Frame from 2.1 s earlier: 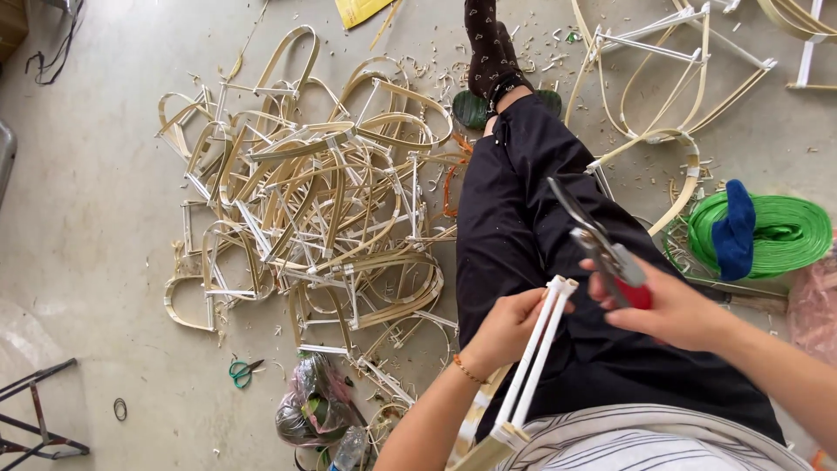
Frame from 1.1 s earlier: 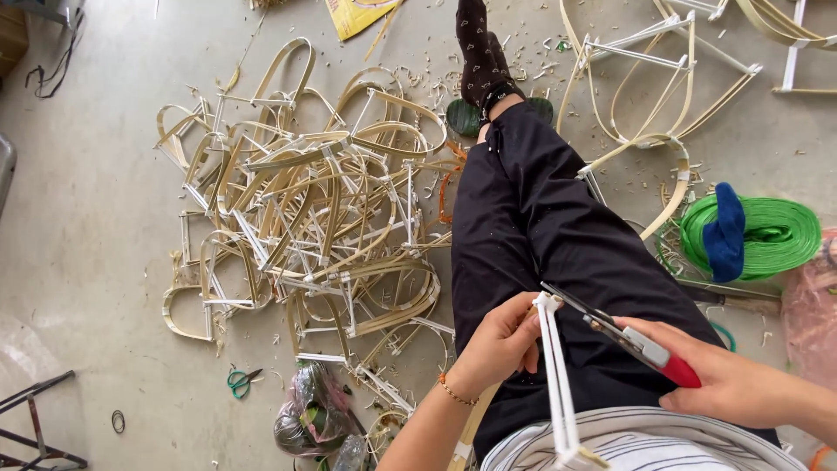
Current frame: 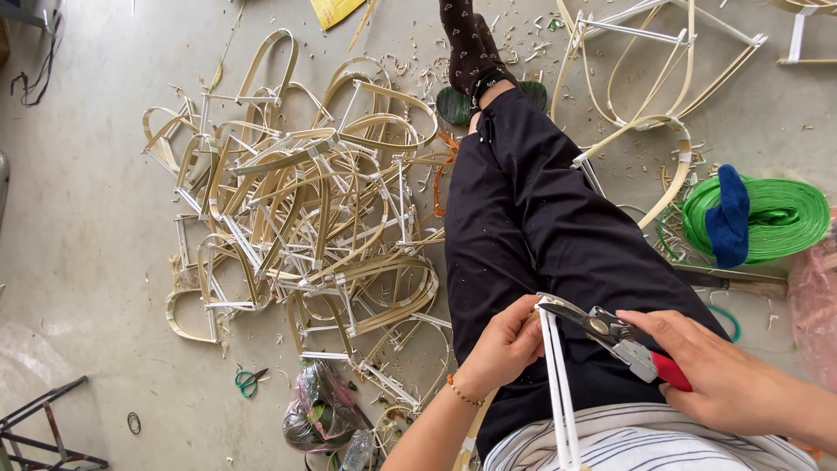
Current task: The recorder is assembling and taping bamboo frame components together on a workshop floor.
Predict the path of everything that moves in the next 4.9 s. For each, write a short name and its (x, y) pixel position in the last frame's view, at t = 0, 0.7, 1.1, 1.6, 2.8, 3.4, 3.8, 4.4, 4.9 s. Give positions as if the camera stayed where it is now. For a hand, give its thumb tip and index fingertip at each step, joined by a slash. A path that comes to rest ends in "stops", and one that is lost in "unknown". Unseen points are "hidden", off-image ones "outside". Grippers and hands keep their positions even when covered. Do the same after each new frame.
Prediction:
red-handled pruning shears: (617, 338) (613, 297) (770, 203) (772, 232) stops
U-shaped bamboo frame with white crossbar: (555, 392) (547, 402) (322, 253) (337, 237) hidden hidden hidden hidden hidden
U-shaped bamboo frame with white crossbar: (637, 170) (637, 170) (637, 170) (637, 170) (557, 342) (557, 355) (557, 323) (647, 303) (612, 309)
left hand: (549, 320)/(561, 311) (548, 315)/(564, 309) (322, 293)/(294, 287) (503, 283)/(470, 255) (473, 275)/(484, 262) (479, 279)/(496, 276) (463, 273)/(476, 262) (570, 368)/(548, 302) (553, 354)/(570, 340)
right hand: (666, 389)/(616, 311) (638, 329)/(630, 305) (736, 252)/(784, 218) (621, 217)/(622, 202) (633, 371)/(621, 352) (621, 397)/(612, 371) (645, 358)/(628, 303) (672, 271)/(655, 233) (709, 218)/(716, 204)

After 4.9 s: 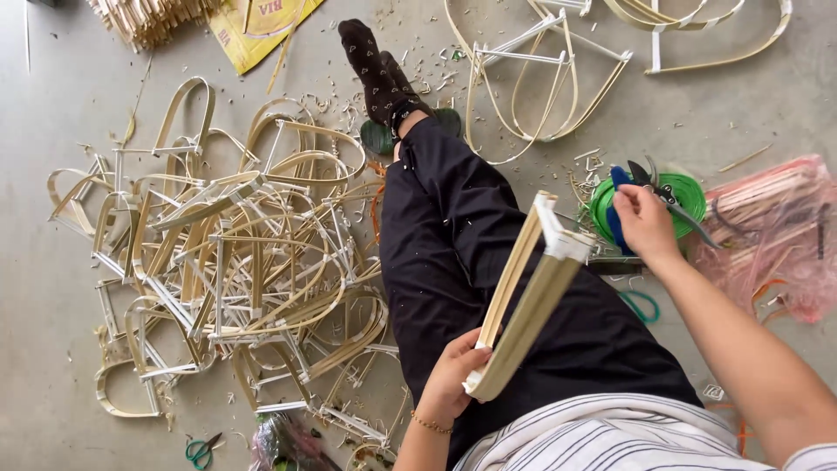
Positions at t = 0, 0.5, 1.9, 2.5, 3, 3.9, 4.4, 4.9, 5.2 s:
blue cloth: (619, 209) (640, 188) (468, 261) (475, 314) (476, 184) (470, 301) (469, 286) (455, 282) (523, 284)
U-shaped bamboo frame with white crossbar: (530, 294) (468, 267) (512, 260) (538, 253) (502, 261) (473, 252) (501, 279) (480, 287) (456, 290)
left hand: (488, 347)/(502, 331) (477, 333)/(489, 314) (465, 341)/(478, 309) (485, 334)/(488, 325) (482, 346)/(488, 317) (472, 331)/(480, 315) (484, 324)/(488, 299) (476, 322)/(481, 313) (436, 343)/(425, 308)
right hand: (604, 203)/(610, 190) (643, 202)/(638, 192) (487, 273)/(489, 274) (478, 304)/(495, 289) (483, 216)/(503, 185) (470, 299)/(471, 289) (478, 283)/(479, 279) (471, 292)/(483, 286) (532, 285)/(532, 284)

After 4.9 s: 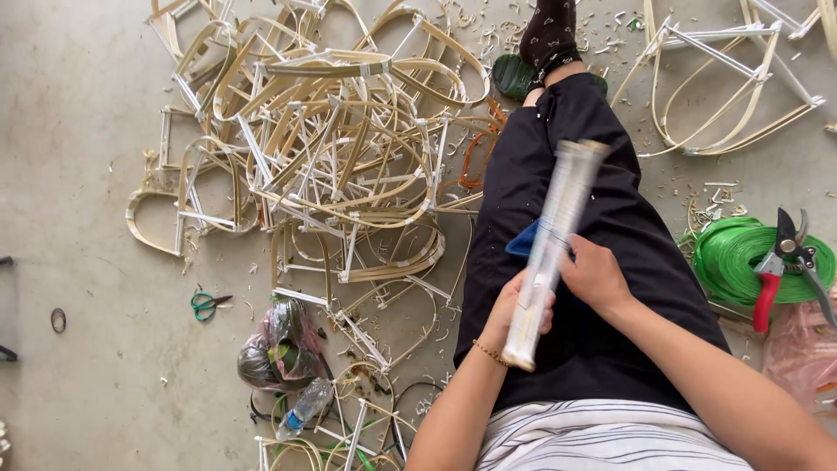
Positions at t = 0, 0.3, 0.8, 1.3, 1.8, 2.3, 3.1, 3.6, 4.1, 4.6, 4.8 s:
red-handled pruning shears: (786, 253) (786, 253) (786, 253) (800, 261) (714, 308) (697, 309) (682, 335) (662, 316) (611, 272) (602, 249) (609, 245)
blue cloth: (527, 241) (635, 266) outside outside stops
U-shaped bamboo frame with white crossbar: (552, 255) (537, 246) (578, 286) (564, 294) (591, 360) (567, 364) (588, 368) (594, 354) (579, 281) (555, 262) (559, 265)
left hand: (541, 285)/(548, 279) (498, 287)/(497, 252) (573, 251)/(579, 213) (581, 194)/(575, 204) (602, 280)/(595, 297) (585, 283)/(575, 310) (594, 290)/(585, 321) (593, 290)/(581, 316) (575, 263)/(566, 289) (559, 229)/(566, 250) (557, 231)/(562, 257)
right hand: (547, 256)/(557, 255) (620, 272)/(613, 271) (836, 313)/outside (767, 299)/(795, 294) (691, 361)/(688, 327) (671, 378)/(659, 332) (669, 391)/(643, 308) (657, 366)/(648, 292) (630, 284)/(621, 275) (610, 273)/(603, 257) (608, 274)/(601, 254)

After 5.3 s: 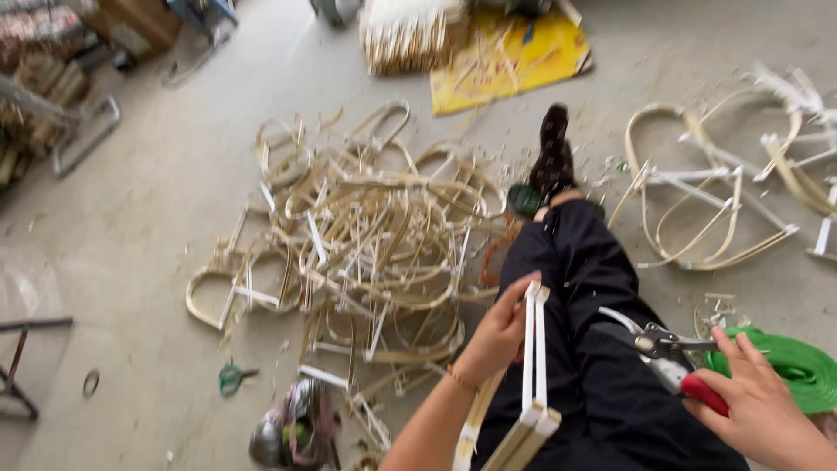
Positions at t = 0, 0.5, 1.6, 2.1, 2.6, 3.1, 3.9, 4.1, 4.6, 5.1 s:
red-handled pruning shears: (664, 353) (645, 376) (641, 327) (671, 386) (656, 404) (655, 410) (792, 379) (783, 380) (795, 361) (795, 361)
U-shaped bamboo frame with white crossbar: (517, 386) (523, 368) (578, 397) (543, 432) (576, 450) (610, 462) (550, 362) (538, 354) (564, 326) (568, 311)
left hand: (531, 312)/(541, 286) (520, 310)/(529, 280) (585, 380)/(594, 370) (568, 355)/(568, 370) (574, 366)/(571, 392) (592, 381)/(592, 407) (525, 300)/(535, 294) (509, 302)/(518, 298) (505, 295)/(507, 291) (537, 339)/(542, 328)
right hand: (680, 409)/(682, 386) (673, 422)/(680, 367) (625, 390)/(613, 349) (663, 439)/(666, 398) outside/(654, 415) outside/(643, 402) (765, 409)/(802, 413) (752, 408)/(821, 409) (665, 389)/(640, 364) (642, 393)/(638, 370)

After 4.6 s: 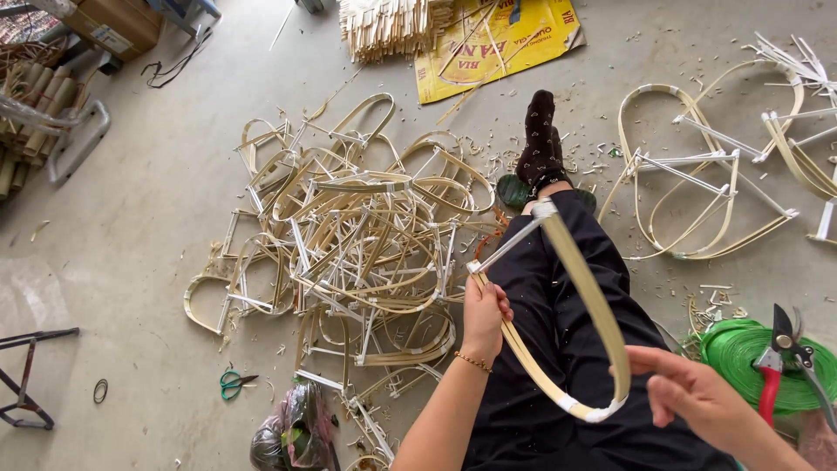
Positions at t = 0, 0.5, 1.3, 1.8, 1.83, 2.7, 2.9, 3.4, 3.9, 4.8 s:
U-shaped bamboo frame with white crossbar: (552, 311) (552, 299) (436, 238) (395, 210) (395, 210) hidden hidden hidden hidden hidden
U-shaped bamboo frame with white crossbar: (670, 190) (670, 190) (670, 190) (670, 190) (670, 190) (673, 240) (629, 305) (627, 284) (683, 313) (614, 308)
left hand: (491, 283)/(493, 279) (522, 329)/(527, 316) (436, 285)/(441, 275) (538, 313)/(508, 274) (537, 313)/(509, 275) (548, 297)/(536, 267) (546, 313)/(547, 289) (561, 364)/(562, 335) (570, 381)/(551, 345) (587, 374)/(583, 362)
right hand: (653, 374)/(628, 348) (626, 382)/(623, 358) (630, 357)/(638, 311) (662, 268)/(659, 271) (659, 266)/(657, 270) (678, 329)/(678, 315) (653, 378)/(650, 362) (654, 355)/(639, 337) (666, 349)/(636, 342) (623, 338)/(607, 350)

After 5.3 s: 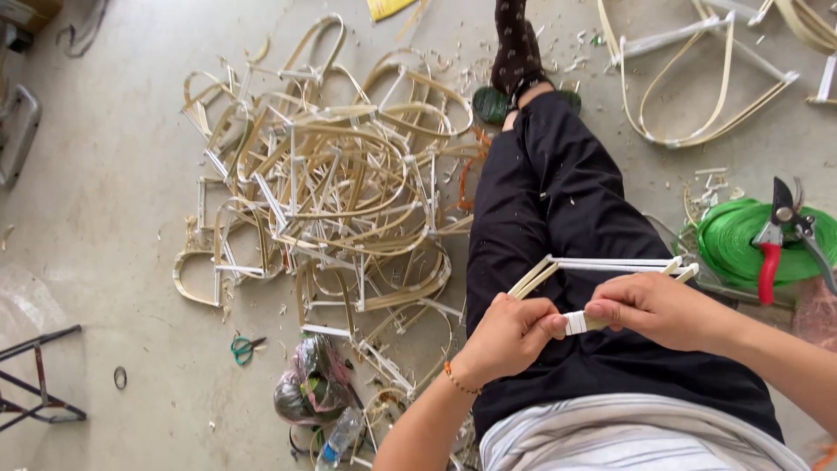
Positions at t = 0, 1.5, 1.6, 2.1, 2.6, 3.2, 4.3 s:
U-shaped bamboo frame with white crossbar: (595, 288) (563, 242) (538, 207) (601, 282) (602, 278) (594, 274) (553, 242)
left hand: (564, 315)/(555, 328) (527, 240)/(528, 228) (492, 228)/(500, 218) (544, 267)/(544, 248) (583, 263)/(579, 247) (547, 249)/(545, 219) (502, 225)/(503, 209)
right hand: (589, 309)/(598, 315) (601, 252)/(600, 225) (606, 253)/(610, 214) (645, 266)/(630, 268) (615, 268)/(608, 243) (624, 241)/(602, 248) (634, 235)/(628, 194)

